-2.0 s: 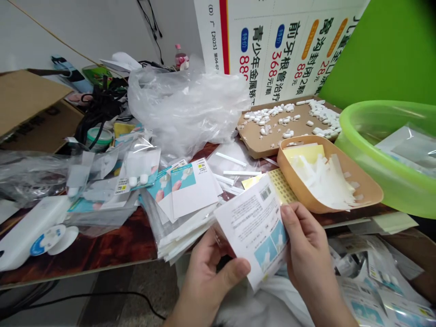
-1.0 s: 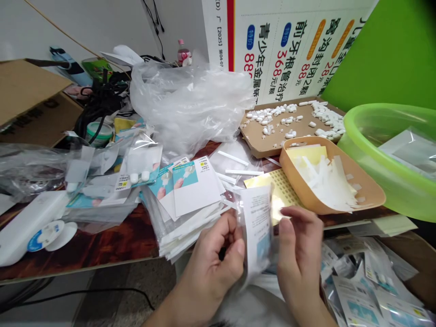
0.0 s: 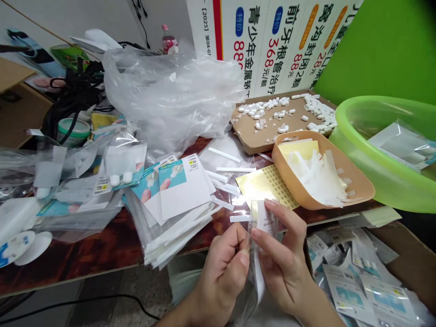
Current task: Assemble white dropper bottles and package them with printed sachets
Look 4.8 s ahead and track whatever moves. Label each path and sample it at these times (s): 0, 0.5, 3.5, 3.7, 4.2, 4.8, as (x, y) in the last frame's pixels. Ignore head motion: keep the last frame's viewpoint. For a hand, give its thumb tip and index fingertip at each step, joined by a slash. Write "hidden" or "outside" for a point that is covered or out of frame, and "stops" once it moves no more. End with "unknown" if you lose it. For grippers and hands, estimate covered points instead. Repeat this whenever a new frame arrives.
clear plastic sachet with printed card: (258, 250) (258, 239) (187, 254) (206, 241) (241, 241) (254, 269)
left hand: (248, 244)/(240, 262) (243, 250)/(243, 259) (118, 300)/(173, 240) (167, 254)/(173, 204) (240, 255)/(236, 213) (255, 264)/(257, 221)
right hand: (268, 254)/(253, 235) (258, 245)/(268, 212) (212, 230)/(217, 207) (221, 235)/(233, 208) (253, 240)/(235, 223) (259, 232)/(244, 223)

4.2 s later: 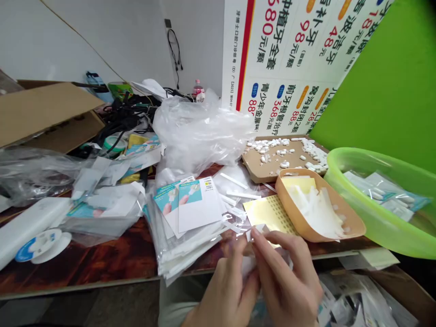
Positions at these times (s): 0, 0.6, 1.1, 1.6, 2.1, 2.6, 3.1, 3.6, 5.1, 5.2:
clear plastic sachet with printed card: (253, 254) (263, 284) (256, 270) (258, 272) (251, 276) (245, 284) (242, 287) (243, 307) (240, 304) (242, 302)
left hand: (250, 273)/(248, 232) (263, 284)/(266, 240) (248, 253)/(248, 235) (254, 244)/(250, 235) (235, 246)/(241, 247) (238, 242)/(236, 246) (223, 240)/(232, 244) (216, 270)/(214, 283) (228, 282)/(194, 304) (229, 275)/(196, 301)
right hand: (264, 253)/(253, 233) (268, 251)/(255, 241) (428, 216)/(402, 215) (338, 200)/(336, 209) (259, 252)/(256, 251) (252, 246)/(249, 238) (255, 247)/(247, 248) (264, 263)/(265, 270) (253, 271)/(256, 245) (258, 268)/(257, 248)

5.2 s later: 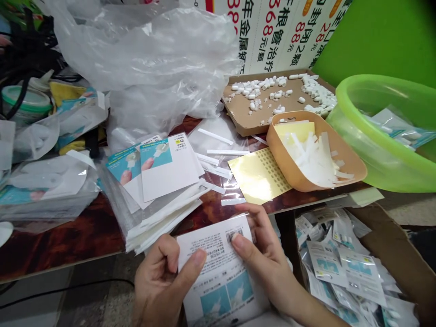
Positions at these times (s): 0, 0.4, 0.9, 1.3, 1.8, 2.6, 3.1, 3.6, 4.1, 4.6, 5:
clear plastic sachet with printed card: (219, 272) (218, 250) (235, 240) (231, 230) (234, 273) outside outside outside outside outside outside
left hand: (204, 246)/(168, 275) (200, 236)/(162, 251) (223, 250)/(193, 232) (223, 226)/(206, 199) (229, 256)/(225, 220) (255, 312)/(237, 271) outside/(244, 305) outside outside outside outside
right hand: (237, 236)/(239, 211) (245, 225)/(243, 233) (252, 208)/(252, 228) (257, 217)/(255, 225) (274, 243)/(259, 236) (340, 326)/(307, 294) outside outside outside outside outside

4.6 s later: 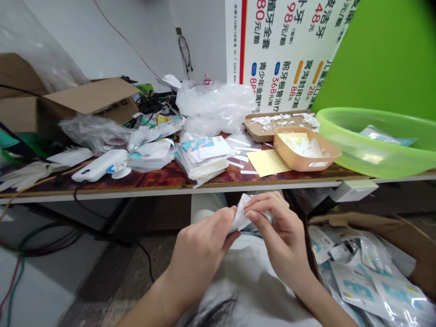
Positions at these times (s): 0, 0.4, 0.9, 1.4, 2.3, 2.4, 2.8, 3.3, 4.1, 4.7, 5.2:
clear plastic sachet with printed card: (243, 216) (241, 214) (236, 226) (244, 255) (233, 249) (233, 249) (235, 252) (236, 248) stops
left hand: (236, 231)/(238, 216) (231, 231)/(236, 216) (238, 228)/(228, 212) (227, 218)/(231, 217) (223, 216)/(223, 213) (223, 218)/(223, 215) (218, 222)/(220, 224) (211, 218)/(209, 215) (217, 217)/(217, 208) (218, 222)/(217, 219) (218, 220)/(221, 216)
right hand: (252, 212)/(248, 221) (249, 206)/(247, 216) (312, 184)/(298, 166) (247, 219)/(244, 214) (248, 213)/(242, 211) (250, 214)/(244, 211) (261, 221)/(254, 220) (257, 226)/(251, 200) (244, 221)/(243, 201) (251, 218)/(247, 206) (255, 221)/(248, 204)

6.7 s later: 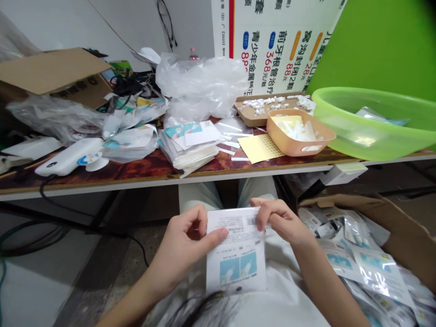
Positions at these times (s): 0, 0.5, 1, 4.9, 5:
clear plastic sachet with printed card: (236, 250) (232, 238) (234, 221) (259, 188) (262, 189)
left hand: (218, 222)/(199, 237) (220, 222)/(189, 227) (216, 216)/(186, 208) unknown
right hand: (262, 216)/(263, 234) (240, 218)/(253, 188) (264, 201)/(259, 208) (286, 161)/(272, 179) (280, 166)/(268, 182)

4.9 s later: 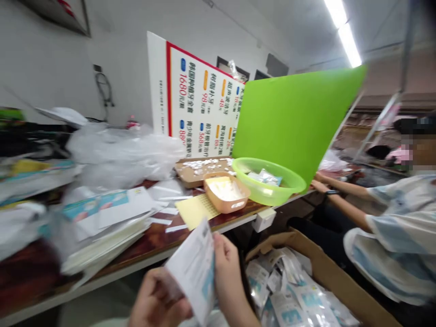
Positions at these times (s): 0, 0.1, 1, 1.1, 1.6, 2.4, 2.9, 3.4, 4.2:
clear plastic sachet with printed card: (195, 271) (197, 272) (195, 283) (195, 283) (184, 288) (187, 304) (187, 325) outside outside
right hand: (216, 232)/(209, 251) (212, 238)/(206, 256) (206, 248)/(202, 268) (207, 249)/(201, 268) (191, 318)/(177, 291) (185, 291)/(205, 235) (198, 290)/(188, 287) (189, 302)/(177, 286) (179, 302)/(183, 263)

